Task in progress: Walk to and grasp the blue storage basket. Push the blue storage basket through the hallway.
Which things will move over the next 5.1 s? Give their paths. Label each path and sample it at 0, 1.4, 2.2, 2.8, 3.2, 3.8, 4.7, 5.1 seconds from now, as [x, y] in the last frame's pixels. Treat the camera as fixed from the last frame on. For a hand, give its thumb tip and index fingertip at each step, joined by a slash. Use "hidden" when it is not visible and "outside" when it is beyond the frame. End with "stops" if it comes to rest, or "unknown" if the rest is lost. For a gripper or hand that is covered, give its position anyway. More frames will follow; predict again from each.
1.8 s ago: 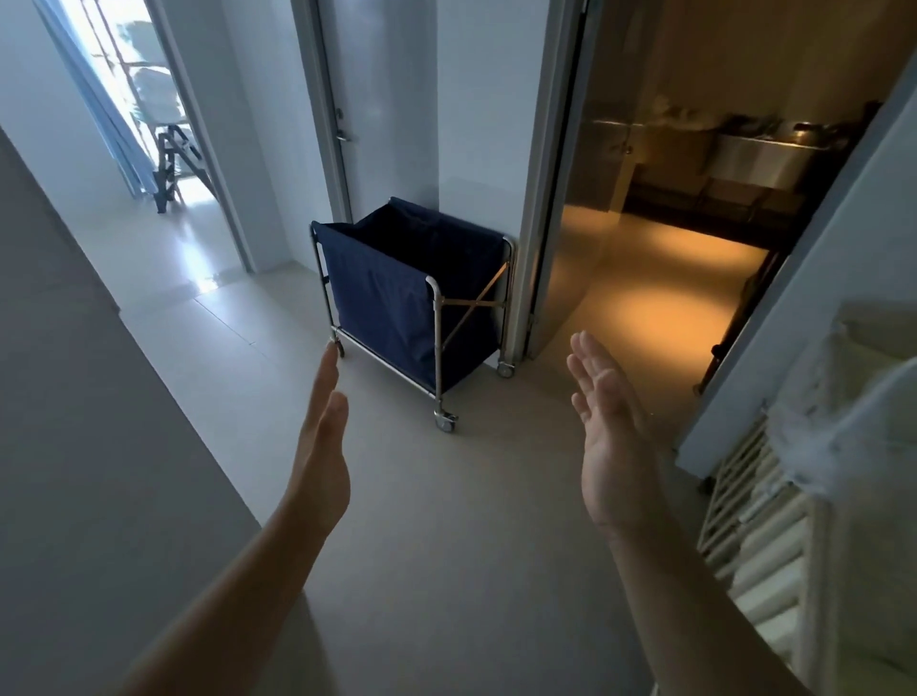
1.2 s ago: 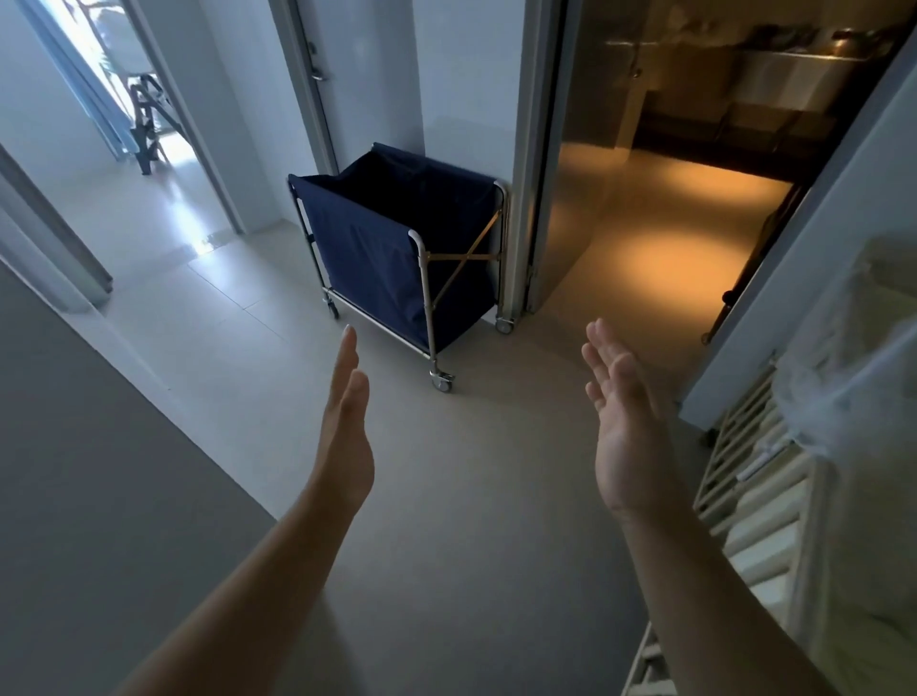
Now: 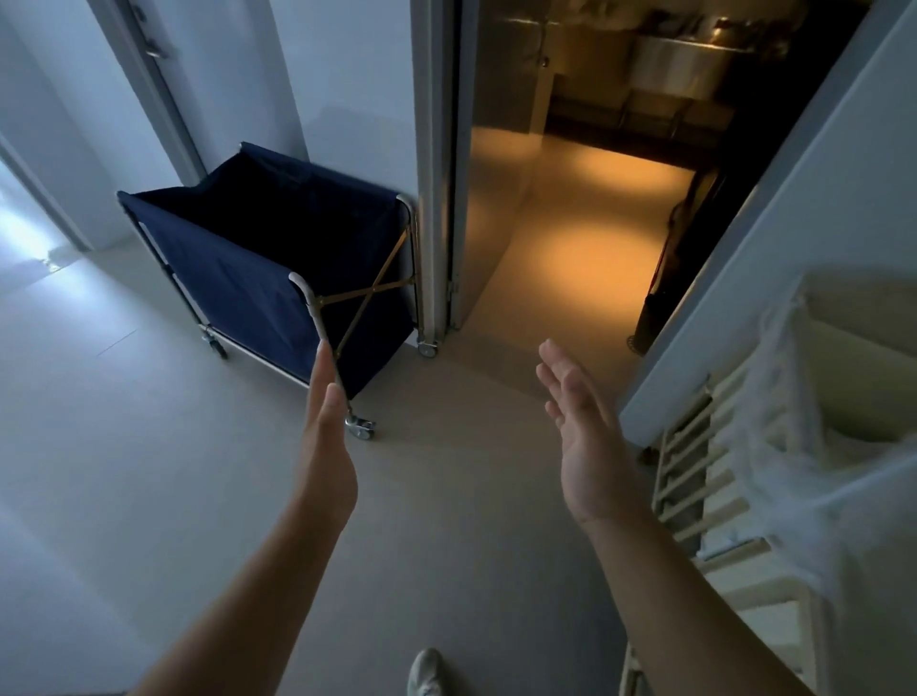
navy blue fabric basket cart on wheels: [287, 258] [287, 258] [287, 258] [287, 258] [287, 258] [274, 257] [258, 272] [248, 291]
left hand: [337, 382]/[329, 335] [423, 197]/[392, 196] [361, 166]/[316, 167] [339, 220]/[300, 219] [315, 247]/[279, 247] [290, 279]/[264, 269] [275, 316]/[253, 294] [277, 329]/[248, 315]
right hand: [567, 372]/[539, 337] [523, 159]/[499, 165] [412, 143]/[407, 134] [389, 181]/[382, 175] [378, 207]/[371, 198] [374, 215]/[369, 209] [362, 224]/[359, 220] [354, 235]/[350, 230]

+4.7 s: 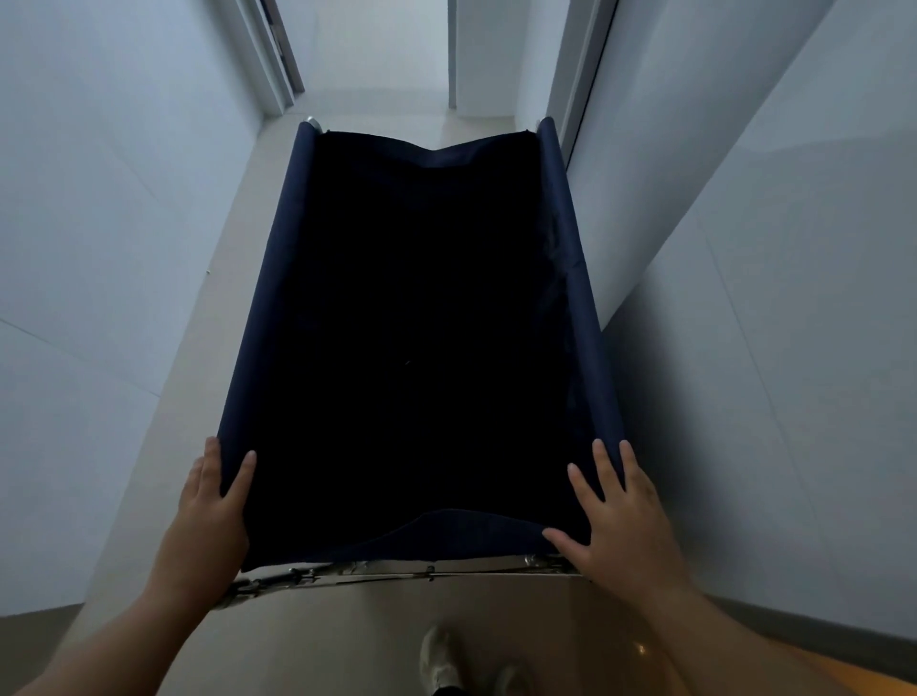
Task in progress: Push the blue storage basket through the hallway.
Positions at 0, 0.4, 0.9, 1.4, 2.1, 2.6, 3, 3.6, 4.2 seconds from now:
navy blue fabric basket cart on wheels: [427, 337] [390, 353] [379, 350] [385, 338] [366, 297] [360, 261] [356, 249] [348, 223] [345, 194]
left hand: [217, 550]/[249, 469] [200, 571]/[199, 502] [191, 532]/[179, 508] [194, 502]/[182, 485] [190, 418]/[172, 406] [196, 356]/[173, 339] [194, 324]/[168, 312] [194, 296]/[164, 269] [189, 238]/[164, 217]
right hand: [549, 527]/[578, 477] [506, 533]/[536, 482] [479, 517]/[517, 478] [470, 486]/[511, 457] [441, 417]/[473, 386] [412, 342]/[450, 336] [405, 318]/[440, 313] [382, 265]/[424, 268] [363, 217]/[409, 225]

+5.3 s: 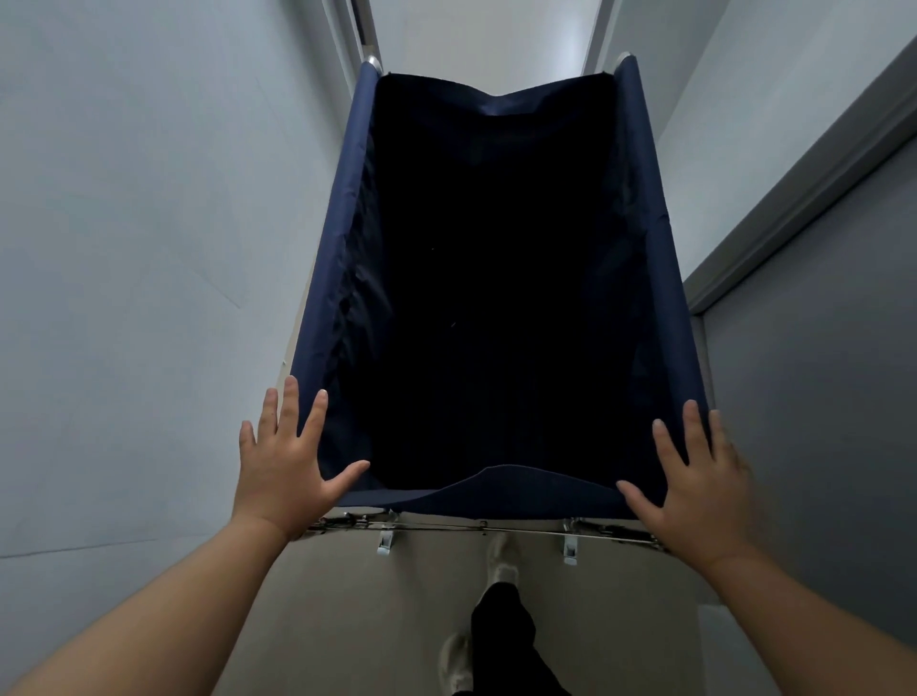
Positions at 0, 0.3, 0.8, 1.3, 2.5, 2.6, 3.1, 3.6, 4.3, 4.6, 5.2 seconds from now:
navy blue fabric basket cart on wheels: [499, 290] [504, 252] [513, 198] [520, 162] [504, 83] [503, 76] [495, 50] [492, 29] [486, 1] outside outside
left hand: [364, 460]/[323, 400] [375, 412]/[335, 359] [390, 345]/[352, 296] [401, 299]/[365, 254] [406, 186]/[376, 171] [406, 177]/[375, 165] [405, 145]/[377, 136] [402, 131]/[377, 113] [398, 98]/[376, 82] [398, 85]/[376, 68] [397, 73]/[373, 58]
right hand: [623, 481]/[659, 438] [623, 431]/[656, 396] [625, 357]/[655, 331] [624, 310]/[652, 284] [602, 208]/[629, 192] [600, 200]/[626, 185] [591, 168]/[617, 154] [584, 138]/[610, 130] [572, 100]/[596, 95] [568, 86]/[593, 83] [564, 78]/[587, 58]

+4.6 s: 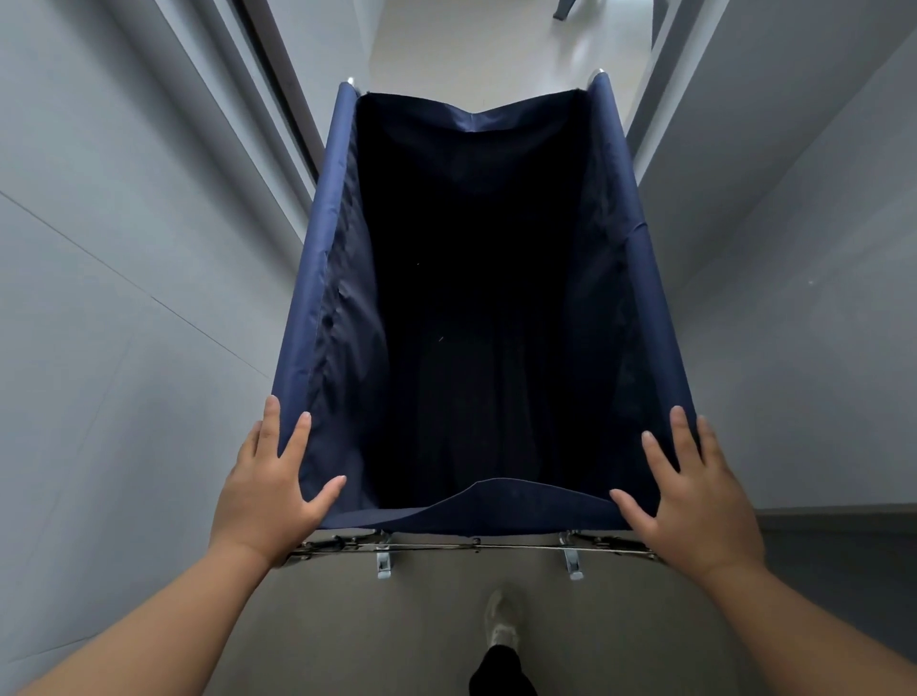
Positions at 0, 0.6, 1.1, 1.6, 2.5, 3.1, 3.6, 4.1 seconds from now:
navy blue fabric basket cart on wheels: [477, 306] [477, 270] [476, 250] [473, 230] [466, 175] [459, 144] [456, 118] [460, 91]
left hand: [342, 478]/[309, 422] [342, 434]/[307, 387] [343, 410]/[309, 363] [345, 381]/[314, 340] [349, 311]/[319, 279] [353, 267]/[326, 244] [355, 230]/[329, 209] [360, 199]/[334, 184]
right hand: [618, 488]/[648, 445] [604, 440]/[635, 397] [599, 405]/[627, 376] [593, 378]/[619, 354] [574, 315]/[603, 295] [566, 280]/[595, 263] [558, 245]/[587, 231] [553, 211]/[581, 200]

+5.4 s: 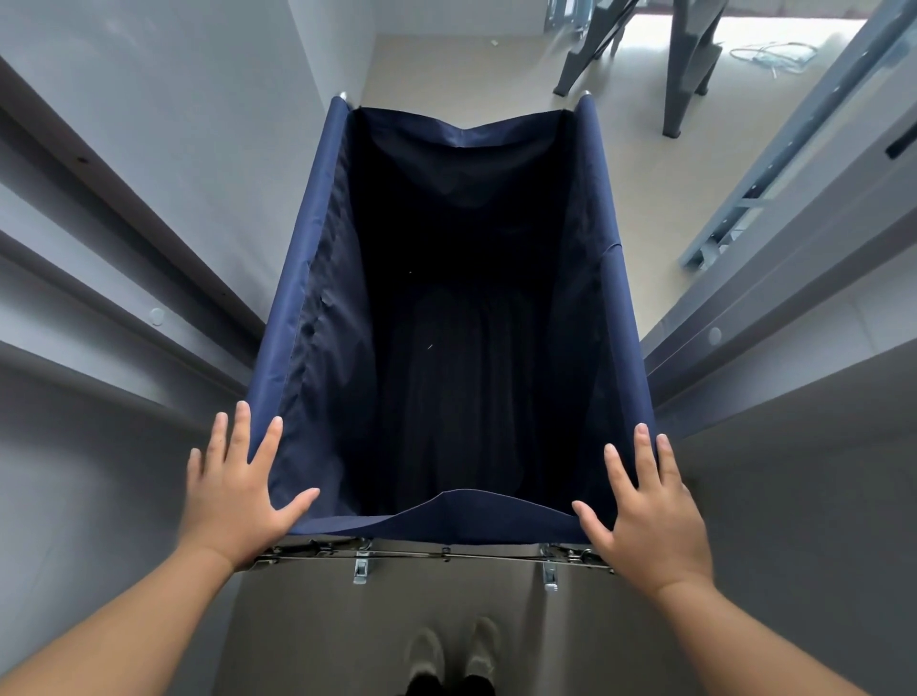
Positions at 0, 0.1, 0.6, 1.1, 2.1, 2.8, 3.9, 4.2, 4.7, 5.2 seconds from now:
navy blue fabric basket cart on wheels: [458, 317] [458, 311] [456, 278] [453, 240] [449, 166] [455, 127] [474, 68] [476, 56] [478, 35] [478, 16]
left hand: [315, 492]/[277, 432] [319, 479]/[278, 427] [326, 426]/[287, 384] [326, 389]/[294, 342] [338, 288]/[311, 256] [354, 239]/[325, 213] [382, 161]/[350, 153] [387, 148]/[355, 141] [394, 122]/[364, 117] [403, 90]/[372, 95]
right hand: [583, 502]/[611, 458] [582, 492]/[610, 449] [575, 447]/[603, 412] [565, 396]/[594, 366] [549, 300]/[581, 283] [544, 247]/[579, 234] [554, 166]/[582, 163] [555, 151]/[583, 149] [556, 121]/[582, 123] [554, 100]/[578, 104]

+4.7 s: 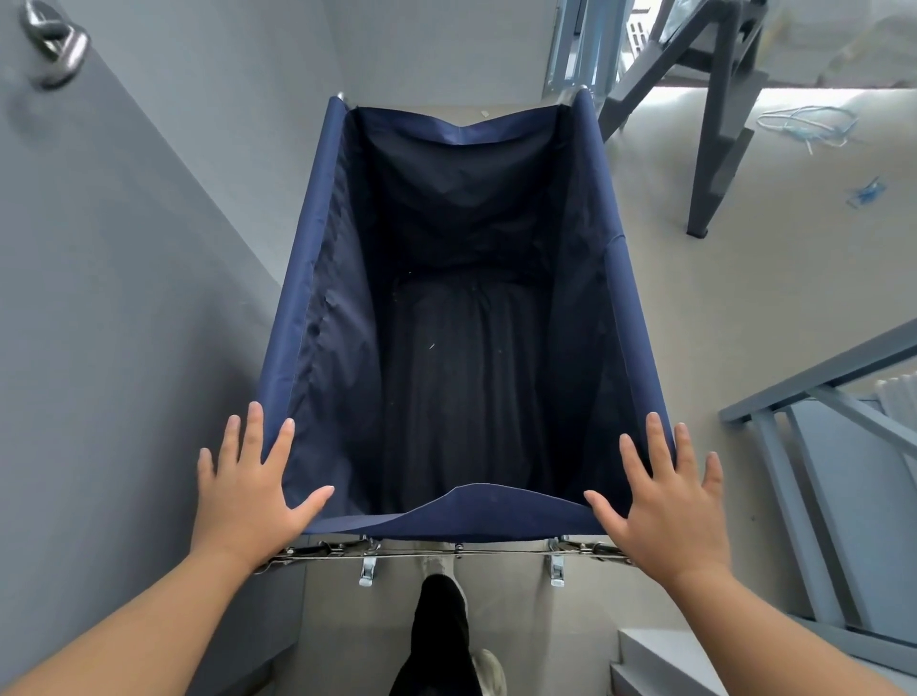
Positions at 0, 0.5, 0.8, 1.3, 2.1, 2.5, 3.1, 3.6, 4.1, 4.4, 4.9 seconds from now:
navy blue fabric basket cart on wheels: [463, 314] [463, 265] [459, 239] [454, 200] [447, 156] [445, 130] [440, 97] [437, 73] [428, 42] [425, 29] [418, 5]
left hand: [328, 482]/[288, 436] [344, 416]/[303, 386] [346, 386]/[308, 360] [349, 336]/[315, 317] [351, 286]/[322, 262] [356, 252]/[326, 237] [360, 196]/[328, 205] [357, 183]/[327, 174] [353, 142]/[325, 136] [352, 118]/[324, 121] [346, 97]/[321, 91]
right hand: [597, 494]/[634, 457] [589, 428]/[623, 401] [582, 383]/[617, 372] [573, 321]/[611, 324] [559, 259]/[598, 264] [555, 225]/[591, 234] [544, 180]/[575, 191] [536, 164]/[561, 158] [522, 127]/[545, 123] [515, 110]/[538, 108] [503, 80]/[526, 80]

